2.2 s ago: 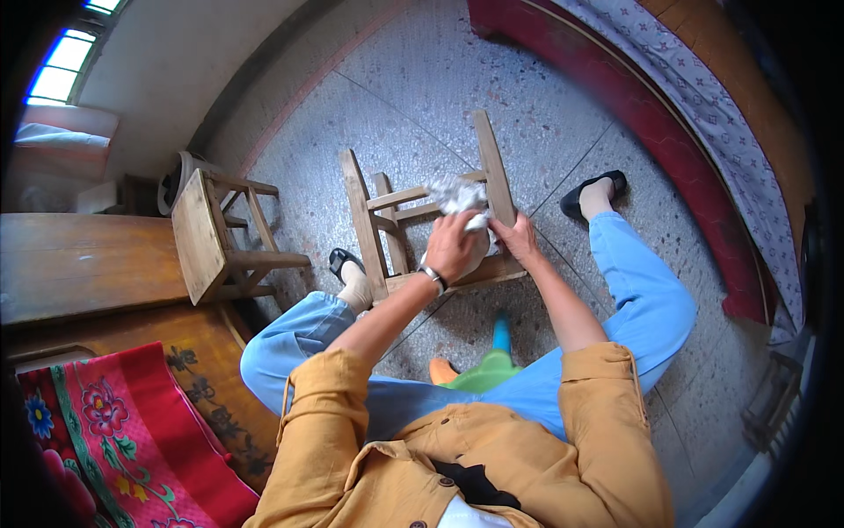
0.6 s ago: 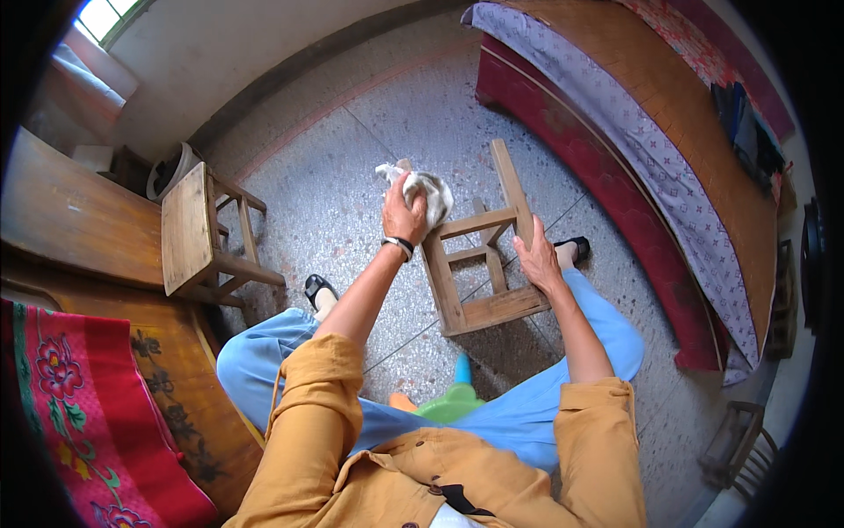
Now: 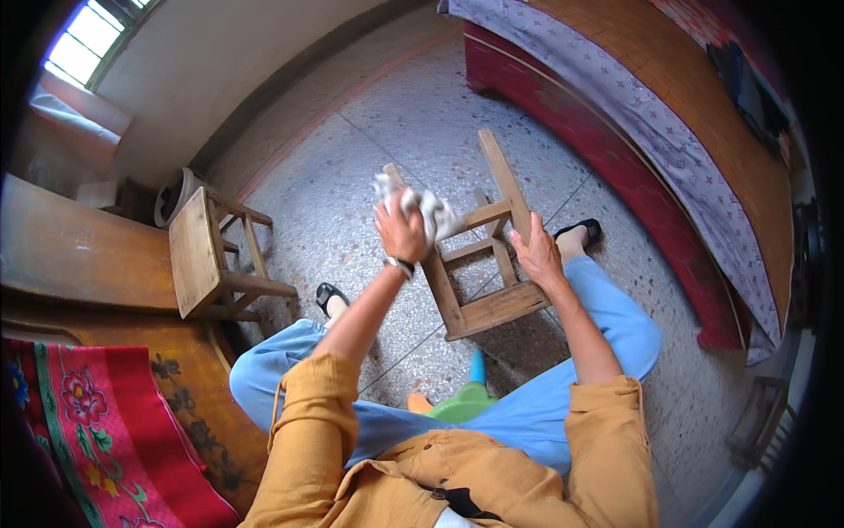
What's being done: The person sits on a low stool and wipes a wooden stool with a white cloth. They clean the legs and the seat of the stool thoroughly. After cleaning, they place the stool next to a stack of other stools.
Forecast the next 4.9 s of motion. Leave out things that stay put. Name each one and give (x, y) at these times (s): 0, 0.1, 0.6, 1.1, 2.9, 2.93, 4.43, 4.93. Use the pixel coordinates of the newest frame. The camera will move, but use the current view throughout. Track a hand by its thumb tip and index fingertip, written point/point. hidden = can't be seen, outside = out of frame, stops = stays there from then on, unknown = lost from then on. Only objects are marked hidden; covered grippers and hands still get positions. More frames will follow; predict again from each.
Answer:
wooden stool: (477, 248) (473, 249) (466, 248) (468, 255) (460, 256) (463, 255) (476, 252) (471, 254)
white cloth: (422, 211) (397, 187) (455, 307) (465, 206) (513, 266) (532, 264) (481, 146) (543, 258)
left hand: (415, 208)/(404, 193) (397, 179)/(386, 168) (447, 316)/(443, 289) (483, 216)/(487, 193) (419, 205)/(365, 189) (417, 209)/(366, 192) (419, 222)/(377, 200) (418, 222)/(376, 199)
right hand: (512, 232)/(529, 212) (508, 232)/(525, 212) (508, 233)/(527, 217) (528, 219)/(526, 208) (506, 308)/(505, 281) (520, 303)/(521, 275) (466, 144)/(483, 124) (528, 268)/(544, 232)

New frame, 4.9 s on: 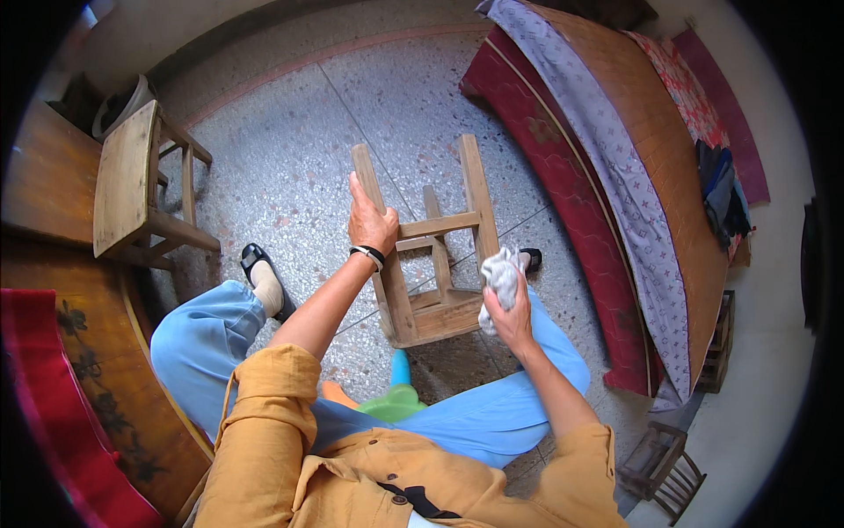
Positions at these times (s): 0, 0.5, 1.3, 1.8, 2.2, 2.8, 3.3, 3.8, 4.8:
wooden stool: (431, 257) (437, 259) (383, 272) (361, 276) (354, 275) (347, 277) (358, 279) stops
white cloth: (501, 280) (477, 169) (427, 291) (354, 213) (417, 211) (397, 219) (347, 213) (425, 220) (433, 262)
left hand: (385, 209)/(349, 171) (384, 209)/(346, 172) (379, 211)/(364, 194) (324, 224)/(312, 237) (306, 227)/(295, 248) (301, 227)/(291, 248) (315, 222)/(308, 243) (315, 225)/(305, 246) (327, 224)/(316, 246)
right hand: (485, 285)/(508, 256) (467, 168)/(480, 150) (405, 331)/(425, 286) (352, 245)/(364, 207) (409, 220)/(418, 210) (391, 215)/(405, 207) (339, 214)/(358, 201) (419, 219)/(426, 212) (436, 241)/(437, 254)

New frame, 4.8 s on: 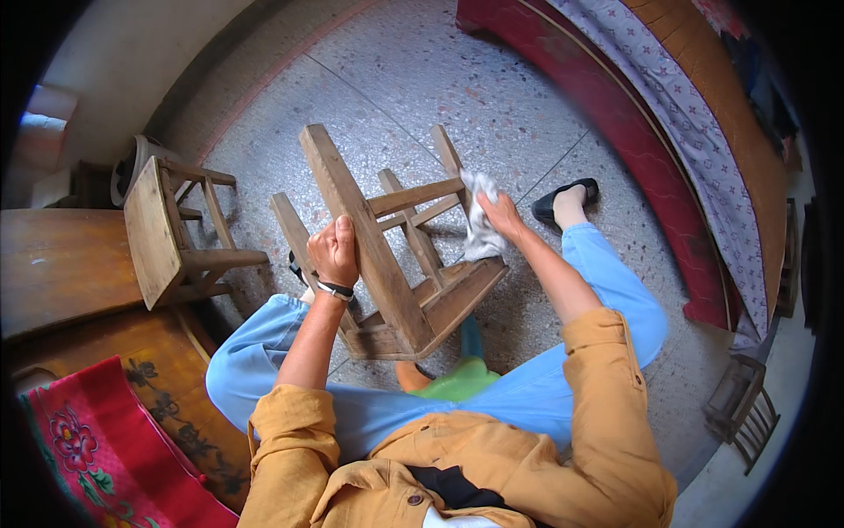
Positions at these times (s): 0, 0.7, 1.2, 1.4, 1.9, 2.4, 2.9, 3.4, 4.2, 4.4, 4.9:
wooden stool: (389, 257) (388, 259) (392, 251) (398, 257) (452, 276) (441, 204) (455, 225) (459, 230) (467, 223) (465, 226) (459, 228)
white cloth: (480, 216) (459, 277) (445, 288) (445, 283) (505, 287) (506, 245) (524, 241) (440, 242) (417, 222) (449, 130) (472, 263)
left hand: (342, 216)/(342, 240) (341, 212)/(342, 234) (322, 210)/(328, 233) (319, 156)/(333, 187) (322, 129)/(324, 121) (371, 218)/(361, 197) (411, 235)/(391, 215) (375, 218)/(415, 212) (403, 247)/(431, 243) (397, 245)/(427, 245) (401, 224)/(392, 205)
right hand: (477, 194)/(483, 207) (458, 295)/(468, 260) (448, 323)/(430, 275) (441, 324)/(444, 281) (474, 274)/(478, 257) (507, 178)/(505, 185) (517, 196)/(523, 192) (429, 271)/(418, 241) (413, 264)/(397, 229) (414, 139)/(421, 109) (474, 308)/(459, 276)

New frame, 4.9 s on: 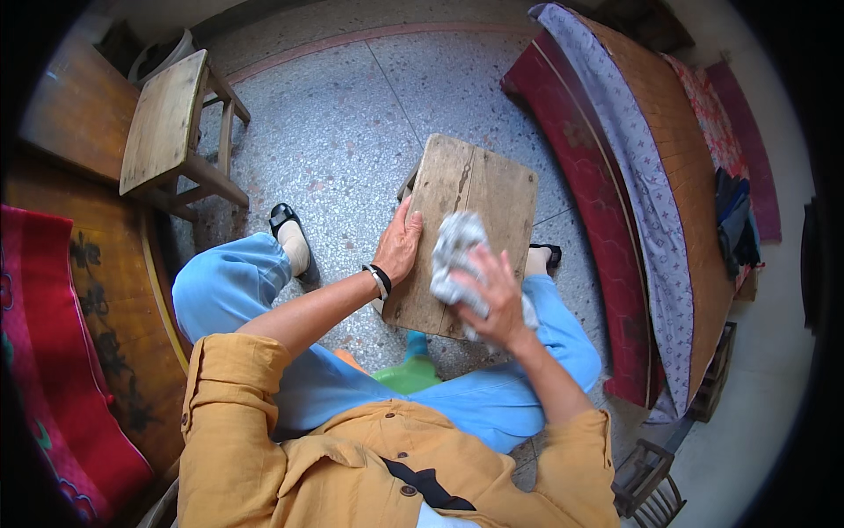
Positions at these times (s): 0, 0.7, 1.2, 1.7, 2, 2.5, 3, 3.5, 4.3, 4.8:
white cloth: (468, 267) (501, 305) (528, 173) (450, 266) (476, 213) (395, 208) (413, 151) (389, 256) (398, 233) (400, 214)
left hand: (420, 213)/(410, 197) (423, 214)/(410, 196) (422, 211)/(412, 197) (419, 215)/(408, 197) (422, 218)/(405, 185) (397, 192)/(383, 139) (428, 156)/(410, 118) (392, 280)/(383, 233) (396, 261)/(396, 214) (397, 242)/(397, 198)
right hand: (455, 306)/(454, 274) (482, 321)/(501, 289) (513, 162)/(532, 153) (432, 305)/(431, 270) (486, 195)/(471, 187) (478, 229)/(506, 197) (471, 248)/(493, 214) stops

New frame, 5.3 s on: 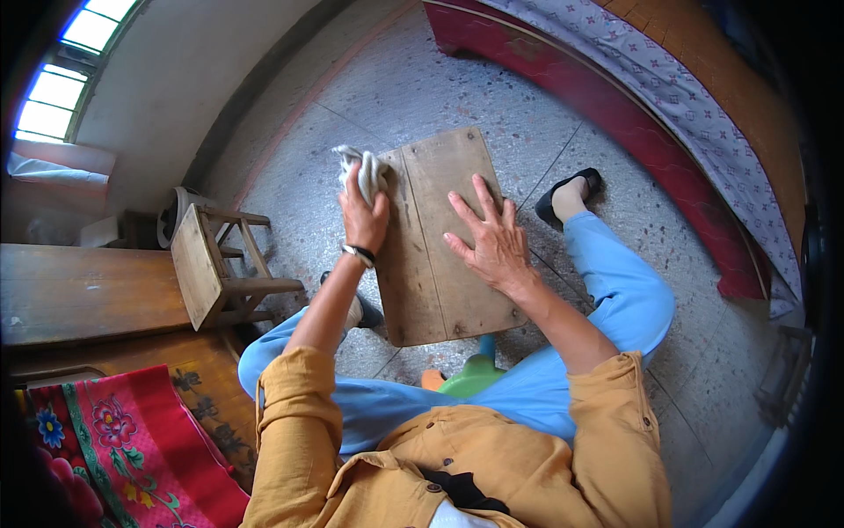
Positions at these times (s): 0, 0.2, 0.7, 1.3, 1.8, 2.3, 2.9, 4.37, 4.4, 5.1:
white cloth: (364, 174) (369, 169) (475, 214) (468, 150) (510, 275) (500, 209) (486, 148) (476, 143) (472, 143) (475, 136)
left hand: (377, 195)/(355, 163) (384, 191)/(366, 157) (452, 239)/(452, 200) (429, 199)/(420, 169) (434, 201)/(424, 171) (428, 196)/(416, 166) (432, 192)/(420, 162) (427, 195)/(415, 164) stops
right hand: (454, 237)/(456, 196) (460, 236)/(464, 196) (509, 268)/(513, 201) (447, 184)/(459, 140) (500, 306)/(533, 259) (485, 218)/(501, 185) (469, 144)/(507, 109) (460, 146)/(479, 111) (458, 145)/(477, 112) (460, 133)/(475, 109)

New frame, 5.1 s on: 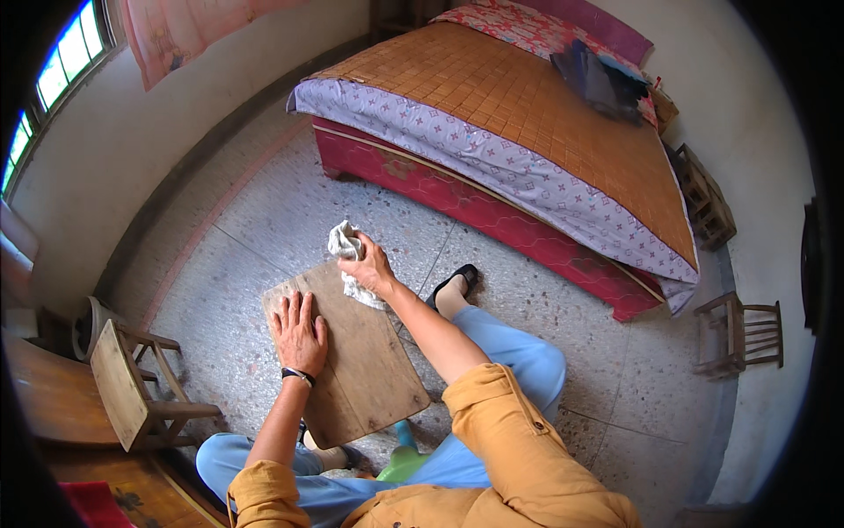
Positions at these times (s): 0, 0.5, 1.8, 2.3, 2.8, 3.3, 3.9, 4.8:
white cloth: (352, 261) (407, 375) (361, 274) (374, 326) (339, 327) (328, 355) (308, 357) (291, 342)
left hand: (317, 320)/(306, 293) (318, 321)/(305, 295) (320, 317)/(307, 291) (320, 319)/(305, 293) (281, 314)/(281, 294) (354, 382)/(321, 337) (318, 379)/(302, 353) (289, 343)/(263, 319)
right hand: (339, 261)/(350, 237) (403, 396)/(413, 346) (349, 276)/(357, 250) (370, 355)/(377, 295) (327, 375)/(322, 335) (336, 328)/(336, 305) (352, 333)/(359, 301) (343, 338)/(357, 304)

